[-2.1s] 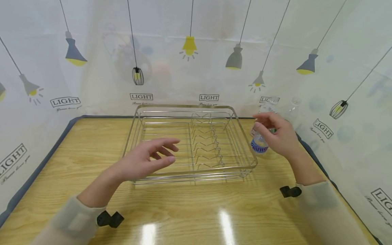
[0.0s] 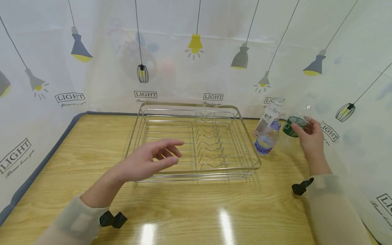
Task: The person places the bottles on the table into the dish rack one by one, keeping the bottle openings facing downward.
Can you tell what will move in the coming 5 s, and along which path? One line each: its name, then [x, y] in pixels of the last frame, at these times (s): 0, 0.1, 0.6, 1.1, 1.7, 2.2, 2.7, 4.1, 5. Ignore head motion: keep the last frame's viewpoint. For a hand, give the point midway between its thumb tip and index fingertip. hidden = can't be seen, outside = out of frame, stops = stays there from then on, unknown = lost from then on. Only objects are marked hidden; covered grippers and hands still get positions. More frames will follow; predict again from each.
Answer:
clear bottle with green label: [297, 123] [301, 121] [318, 111] hidden [259, 115] [230, 121] [209, 132] [191, 128] [196, 129]
left hand: [183, 150] [183, 150] [183, 149] [180, 143] [184, 136] [189, 128] [192, 126] [171, 124] [170, 126]
right hand: [294, 120] [299, 118] [312, 106] [301, 100] [252, 111] [226, 122] [208, 132] [216, 125] [221, 125]

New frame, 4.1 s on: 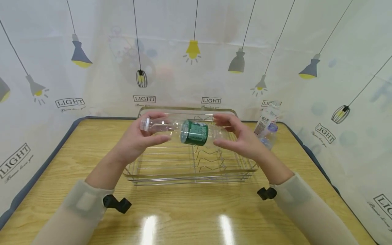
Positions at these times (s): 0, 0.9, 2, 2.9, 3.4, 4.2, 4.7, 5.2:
clear bottle with green label: [189, 131] [193, 131] [196, 129] [193, 126] [189, 120] [191, 120] [193, 117] [196, 116]
left hand: [170, 127] [168, 129] [184, 133] [187, 133] [187, 128] [188, 128] [178, 128] [143, 138]
right hand: [213, 128] [219, 127] [219, 111] [209, 107] [199, 115] [194, 119] [197, 118] [200, 116]

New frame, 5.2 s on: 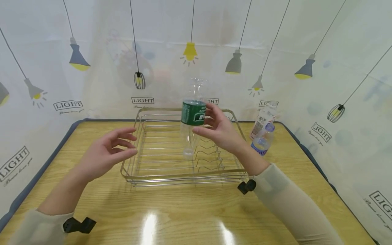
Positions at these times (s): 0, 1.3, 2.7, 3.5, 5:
clear bottle with green label: [194, 116] [177, 98] [152, 94] [152, 107] [150, 111]
left hand: [141, 139] [132, 158] stops
right hand: [197, 117] [182, 99] [157, 94] [157, 107] [155, 110]

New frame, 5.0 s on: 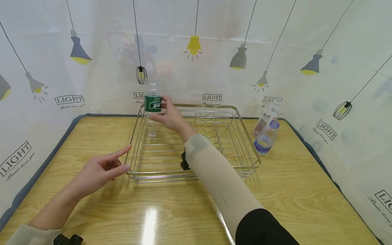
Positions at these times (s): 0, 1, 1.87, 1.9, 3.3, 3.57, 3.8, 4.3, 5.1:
right hand: [158, 106] [157, 110] [161, 102] [161, 101] [211, 105] [231, 109] [250, 109] [282, 114] [266, 135]

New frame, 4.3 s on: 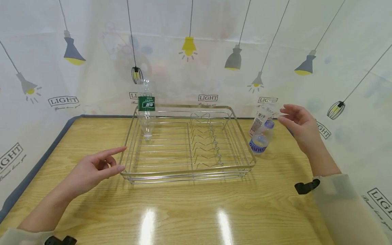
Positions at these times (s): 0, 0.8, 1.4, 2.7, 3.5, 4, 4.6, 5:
small bottle with blue and purple label: [262, 137] [261, 137] [262, 136] [254, 113] [239, 113] [231, 114] [214, 121] [202, 126]
right hand: [277, 113] [261, 135] [260, 135] [254, 113] [240, 111] [234, 113] [216, 120] [206, 126]

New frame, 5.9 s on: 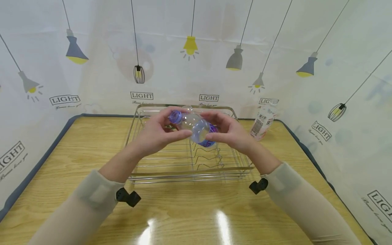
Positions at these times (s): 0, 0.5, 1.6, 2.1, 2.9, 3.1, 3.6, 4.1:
small bottle with blue and purple label: [195, 128] [189, 121] [197, 127] [195, 121] [201, 112] [203, 112] [204, 112] [206, 105]
left hand: [191, 124] [178, 123] [195, 129] [192, 123] [180, 114] [179, 114] [178, 116] [160, 117]
right hand: [203, 126] [210, 121] [207, 117] [199, 116] [205, 108] [207, 108] [208, 108] [209, 101]

